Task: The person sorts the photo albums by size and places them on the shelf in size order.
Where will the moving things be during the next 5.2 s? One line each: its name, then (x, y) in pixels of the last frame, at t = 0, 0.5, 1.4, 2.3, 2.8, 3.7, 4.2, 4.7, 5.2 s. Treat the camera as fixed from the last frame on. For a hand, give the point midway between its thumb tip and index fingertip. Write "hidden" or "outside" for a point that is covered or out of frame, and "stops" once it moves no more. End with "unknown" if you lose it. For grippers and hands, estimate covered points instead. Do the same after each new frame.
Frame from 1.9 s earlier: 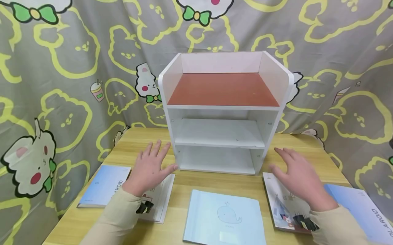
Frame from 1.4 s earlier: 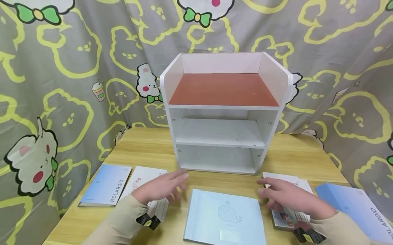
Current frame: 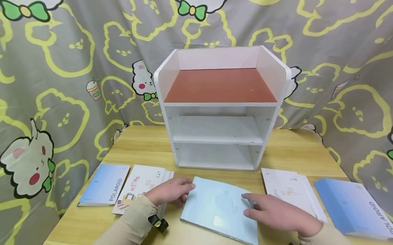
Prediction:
light blue whale album stack: (221, 208) (217, 194) (218, 183) (223, 136) (220, 109) (219, 92) (221, 87) stops
left hand: (193, 185) (188, 179) (194, 173) (183, 141) (194, 125) (197, 101) (198, 94) (198, 102) (195, 116)
right hand: (243, 204) (250, 183) (245, 179) (261, 134) (247, 114) (240, 101) (241, 101) (246, 101) (252, 122)

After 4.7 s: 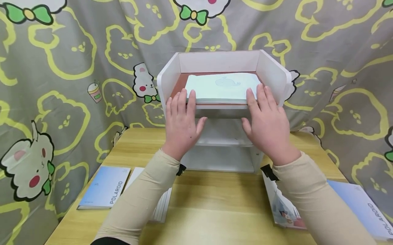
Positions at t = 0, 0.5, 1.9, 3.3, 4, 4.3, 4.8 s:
white album stack with living room illustration: (161, 206) (161, 206) (151, 193) (218, 194) (219, 192) (219, 192) (216, 190)
left hand: (200, 104) (197, 118) (150, 184) (212, 190) (204, 187) (207, 192) (204, 184)
right hand: (247, 104) (253, 124) (235, 180) (234, 185) (239, 179) (241, 181) (235, 187)

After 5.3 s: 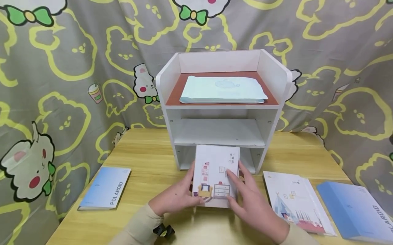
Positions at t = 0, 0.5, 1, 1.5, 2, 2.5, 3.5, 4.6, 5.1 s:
white album stack with living room illustration: (216, 176) (208, 150) (199, 135) (196, 131) (196, 129) stops
white album stack with tent illustration: (296, 202) (296, 202) (296, 202) (296, 202) (296, 202) (296, 202) (296, 202) (291, 200) (285, 204)
left hand: (202, 180) (193, 158) (182, 141) (181, 137) (192, 156) (192, 153) (189, 155) (185, 175) (193, 186)
right hand: (229, 185) (217, 167) (210, 154) (209, 146) (210, 157) (211, 161) (213, 168) (290, 195) (285, 202)

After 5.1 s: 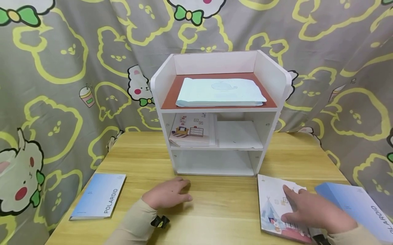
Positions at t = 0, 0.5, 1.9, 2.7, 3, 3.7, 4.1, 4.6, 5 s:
white album stack with tent illustration: (286, 208) (260, 210) (225, 206) (229, 193) (233, 173) (237, 142) (236, 143) (236, 139) (237, 138)
left hand: (191, 191) (194, 193) (210, 201) (217, 193) (222, 178) (222, 151) (216, 143) (224, 163) (225, 173)
right hand: (284, 205) (258, 208) (256, 184) (238, 197) (242, 181) (250, 157) (249, 157) (253, 163) (248, 171)

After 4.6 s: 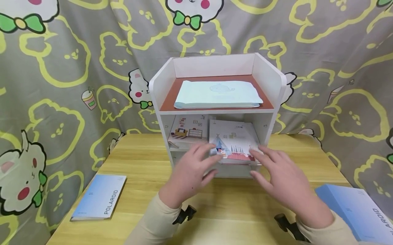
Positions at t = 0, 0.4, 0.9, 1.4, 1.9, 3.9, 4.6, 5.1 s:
white album stack with tent illustration: (233, 140) (234, 139) (233, 133) stops
blue Polaroid album stack: (99, 197) (99, 197) (99, 197) (99, 197) (99, 197) hidden (121, 196) (149, 199)
left hand: (222, 164) (223, 174) (221, 167) (219, 161) (218, 160) unknown
right hand: (250, 163) (245, 172) (244, 167) (242, 166) (243, 165) (235, 198) (236, 196) unknown

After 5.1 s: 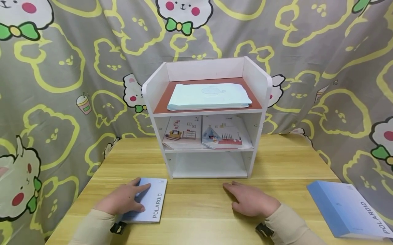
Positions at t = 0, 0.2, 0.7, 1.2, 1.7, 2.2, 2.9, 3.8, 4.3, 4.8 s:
blue Polaroid album stack: (144, 200) (156, 201) (183, 201) (203, 201) (203, 199) (200, 196) (190, 173) (188, 165) stops
left hand: (147, 199) (157, 202) (184, 203) (202, 202) (199, 209) (196, 209) (186, 184) (189, 187) (189, 184) (189, 182)

